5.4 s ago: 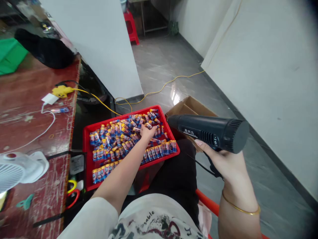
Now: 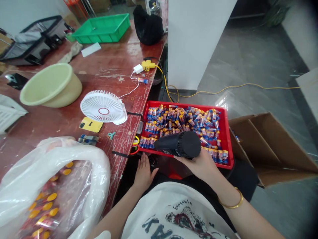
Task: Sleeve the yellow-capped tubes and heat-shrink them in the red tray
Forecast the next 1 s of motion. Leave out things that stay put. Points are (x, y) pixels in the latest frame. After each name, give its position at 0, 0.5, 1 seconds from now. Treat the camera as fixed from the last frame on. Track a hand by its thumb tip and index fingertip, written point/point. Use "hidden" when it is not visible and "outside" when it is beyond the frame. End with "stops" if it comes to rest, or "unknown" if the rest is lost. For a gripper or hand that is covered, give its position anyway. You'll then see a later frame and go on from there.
black heat gun: (179, 145) (219, 147) (192, 148)
left hand: (156, 168)/(147, 155) (177, 161)/(176, 147) (158, 167)/(156, 155)
right hand: (176, 156)/(179, 150) (207, 157)/(212, 143) (188, 159)/(189, 147)

